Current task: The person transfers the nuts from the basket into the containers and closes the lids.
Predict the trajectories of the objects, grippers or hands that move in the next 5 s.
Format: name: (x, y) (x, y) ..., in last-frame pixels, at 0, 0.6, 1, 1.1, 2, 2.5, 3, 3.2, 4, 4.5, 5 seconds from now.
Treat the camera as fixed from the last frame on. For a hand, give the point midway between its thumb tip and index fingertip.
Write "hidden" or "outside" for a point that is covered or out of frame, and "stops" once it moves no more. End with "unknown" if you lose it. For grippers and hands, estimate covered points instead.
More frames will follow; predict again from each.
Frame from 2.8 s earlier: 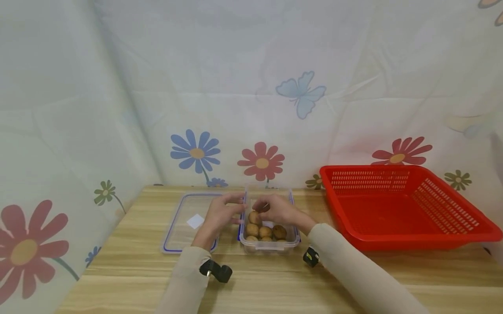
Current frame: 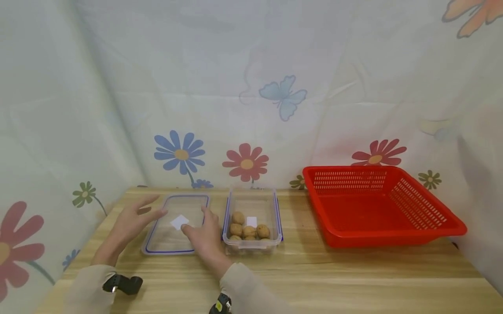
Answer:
clear plastic lid with blue seal: (178, 224) (172, 227) (168, 226) (167, 223) (180, 202) (209, 195) (234, 191) (242, 192) (255, 189) (255, 174) (254, 184)
left hand: (159, 201) (152, 215) (148, 213) (146, 211) (154, 188) (181, 183) (204, 180) (212, 181) (222, 182) stops
right hand: (190, 213) (194, 219) (192, 218) (191, 216) (206, 192) (233, 188) (257, 184) (265, 183) (277, 182) stops

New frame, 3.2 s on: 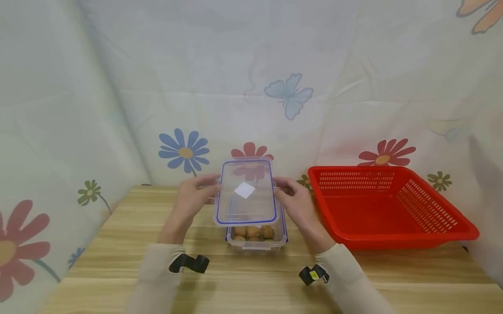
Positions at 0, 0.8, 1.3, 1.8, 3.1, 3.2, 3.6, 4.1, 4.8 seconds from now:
clear plastic lid with blue seal: (246, 192) (259, 190) (259, 174) (258, 184) (258, 208) (258, 208) (258, 211) stops
left hand: (216, 180) (226, 182) (226, 179) (228, 180) (231, 194) (231, 195) (231, 196) (230, 200) (231, 201)
right hand: (269, 183) (281, 183) (278, 184) (279, 182) (276, 194) (275, 195) (274, 198) stops

